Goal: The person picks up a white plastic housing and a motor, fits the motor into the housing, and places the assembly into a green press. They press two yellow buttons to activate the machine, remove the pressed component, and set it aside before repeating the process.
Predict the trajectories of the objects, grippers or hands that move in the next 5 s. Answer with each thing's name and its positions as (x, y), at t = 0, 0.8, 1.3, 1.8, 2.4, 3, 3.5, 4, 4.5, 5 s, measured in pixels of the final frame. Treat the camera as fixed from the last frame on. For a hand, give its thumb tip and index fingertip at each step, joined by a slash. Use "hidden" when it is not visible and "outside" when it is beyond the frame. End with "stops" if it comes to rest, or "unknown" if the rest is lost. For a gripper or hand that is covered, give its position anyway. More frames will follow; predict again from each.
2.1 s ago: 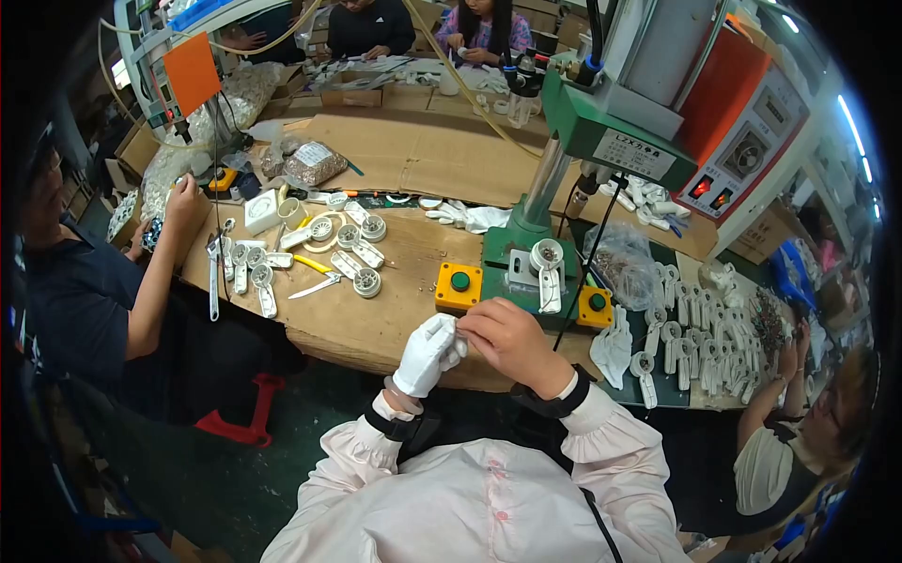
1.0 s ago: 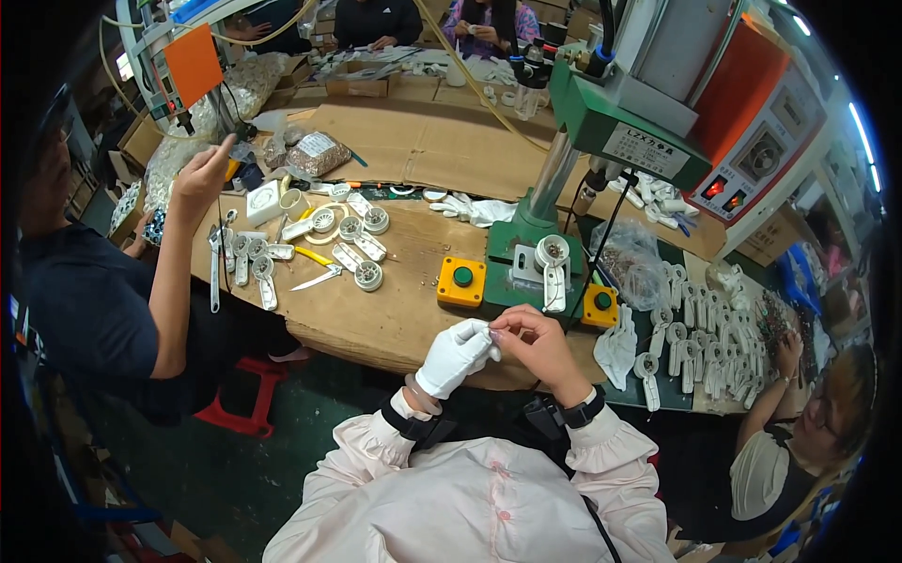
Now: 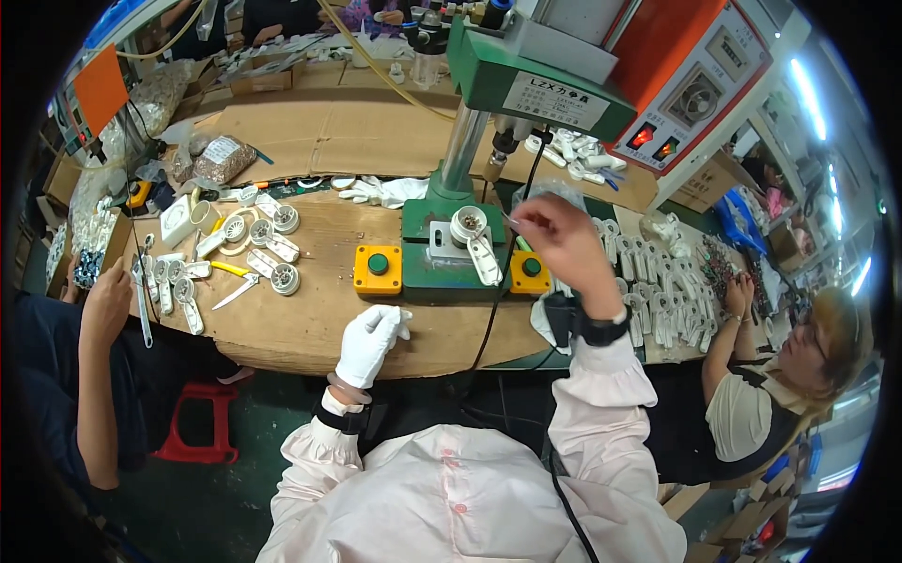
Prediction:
left hand: (396, 312)/(407, 319) (393, 313)/(406, 318) (392, 313)/(404, 319) (388, 312)/(401, 319) (374, 306)/(386, 313) (361, 303)/(373, 311) (382, 304)/(359, 276) (400, 297)/(384, 257) (355, 301)/(331, 276) (357, 295)/(338, 273)
right hand: (516, 228)/(514, 224) (476, 215)/(478, 211) (483, 222)/(477, 213) (490, 276)/(491, 258) (507, 297)/(515, 290) (585, 348)/(584, 356) (552, 301)/(565, 278) (516, 295)/(528, 259) (536, 324)/(537, 319) (518, 328)/(515, 330)

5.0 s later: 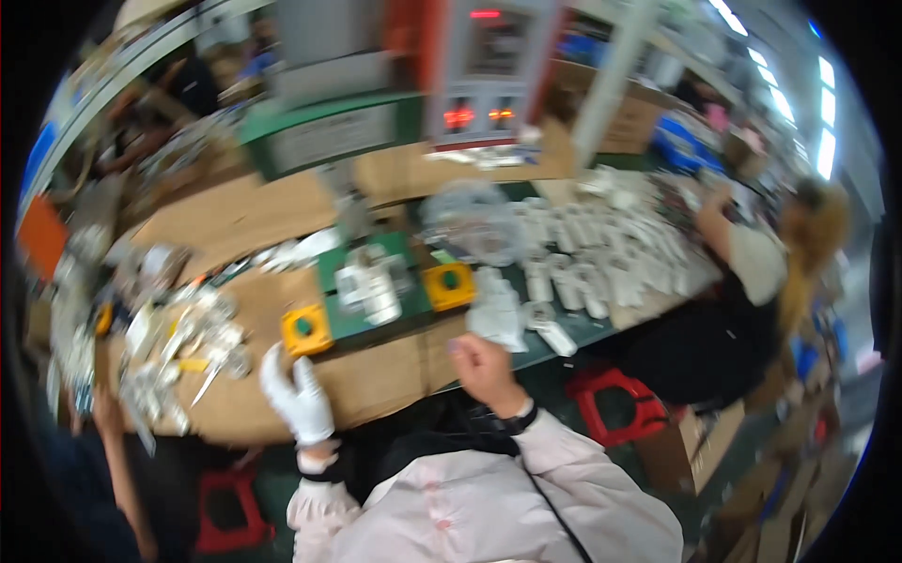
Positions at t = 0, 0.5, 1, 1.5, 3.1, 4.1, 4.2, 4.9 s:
left hand: (299, 361)/(276, 347) (285, 365)/(265, 349) (291, 364)/(268, 349) (313, 345)/(303, 324) (246, 230)/(252, 229) (281, 400)/(291, 386) (281, 404)/(291, 391) (237, 404)/(239, 377)
right hand: (455, 345)/(454, 348) (412, 347)/(411, 326) (377, 334)/(372, 318) (374, 315)/(365, 326) (495, 367)/(481, 363) (489, 373)/(482, 376) (491, 375)/(485, 379) (509, 366)/(513, 383)

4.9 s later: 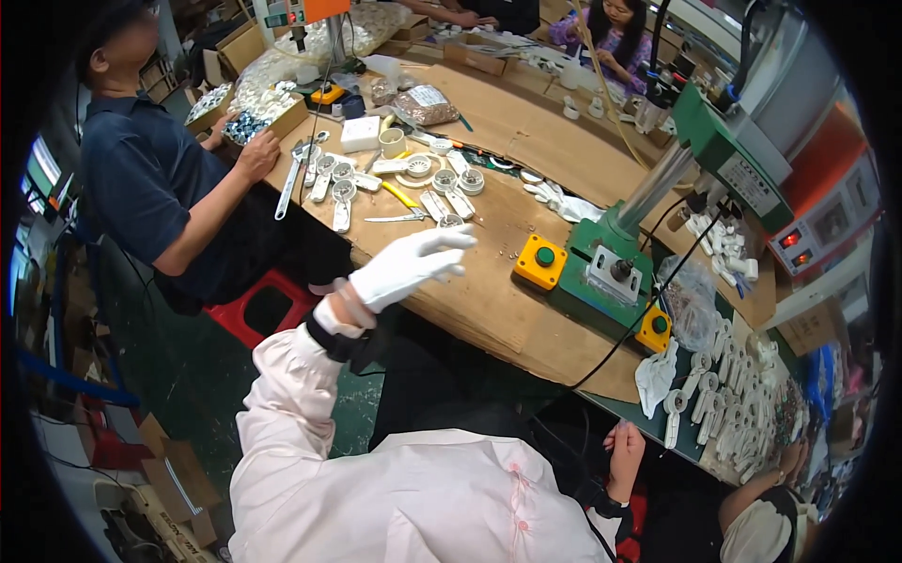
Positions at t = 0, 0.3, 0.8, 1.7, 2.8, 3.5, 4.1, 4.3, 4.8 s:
white plastic fan housing: (443, 215) (443, 215) (443, 215) (443, 215) (443, 215) (445, 218) (449, 238) (519, 325) (634, 300)
left hand: (455, 256)/(468, 240) (465, 308)/(479, 309) (428, 373)/(426, 355) (156, 281)/(155, 293) (152, 311)/(144, 298) (463, 239)/(448, 206) (458, 270)/(451, 230) (487, 355)/(509, 293) (533, 294)/(543, 259)
right hand: (623, 422)/(610, 436) (627, 435)/(614, 446) (618, 431)/(607, 443) (590, 430)/(587, 429) (594, 423)/(591, 420) (666, 422)/(654, 428) (626, 383)/(622, 377) (588, 355)/(609, 314) (637, 346)/(650, 329)

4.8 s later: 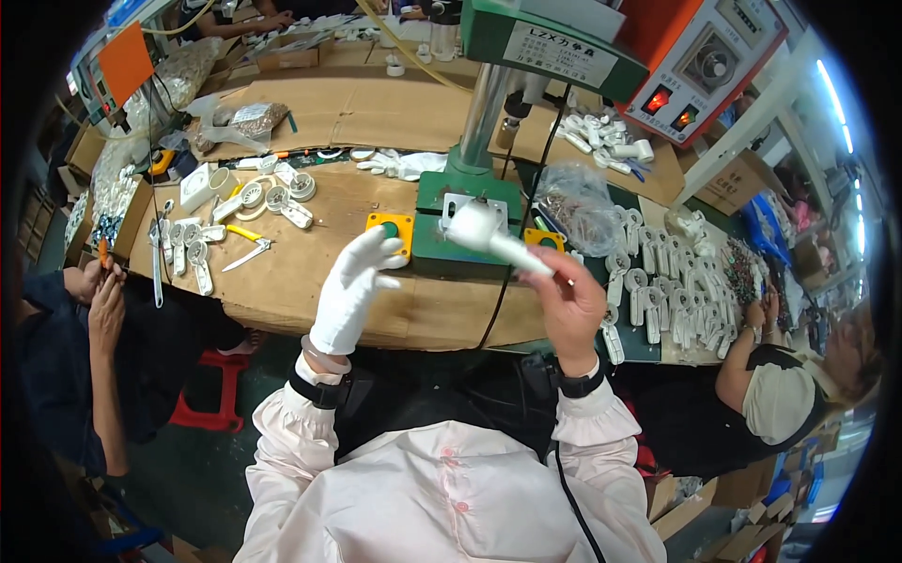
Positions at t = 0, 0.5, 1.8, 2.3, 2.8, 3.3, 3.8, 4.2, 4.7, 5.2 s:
white plastic fan housing: (493, 239) (486, 202) (485, 208) stops
left hand: (378, 282)/(384, 236) (401, 288)/(407, 269) (403, 292)/(411, 278) (403, 263)/(387, 223) (408, 273)/(396, 233) (381, 278)/(350, 240) (385, 281)/(359, 242) (390, 281)/(362, 241) unknown
right hand: (522, 285)/(529, 262) (484, 256)/(489, 238) (475, 268)/(480, 243) (537, 274)/(554, 245) (531, 277)/(551, 248) (537, 323)/(554, 298) stops

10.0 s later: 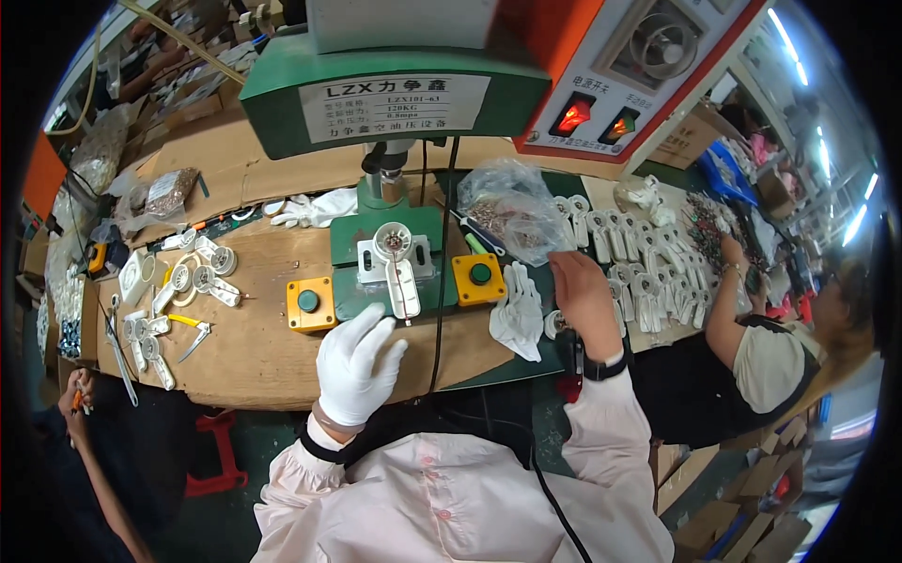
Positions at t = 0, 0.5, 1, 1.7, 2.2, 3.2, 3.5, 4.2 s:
left hand: (398, 344)/(391, 322) (322, 348)/(310, 336) (297, 342)/(285, 330) (293, 310)/(285, 313) (366, 360)/(365, 358) (386, 373)/(383, 362) (375, 357)/(372, 347) (265, 268)/(259, 260)
right hand: (563, 266)/(557, 254) (533, 240)/(535, 238) (542, 247)/(547, 247) (543, 267)/(548, 265) (388, 368)/(385, 363) (401, 382)/(392, 372) (401, 369)/(395, 362) (434, 378)/(448, 383)

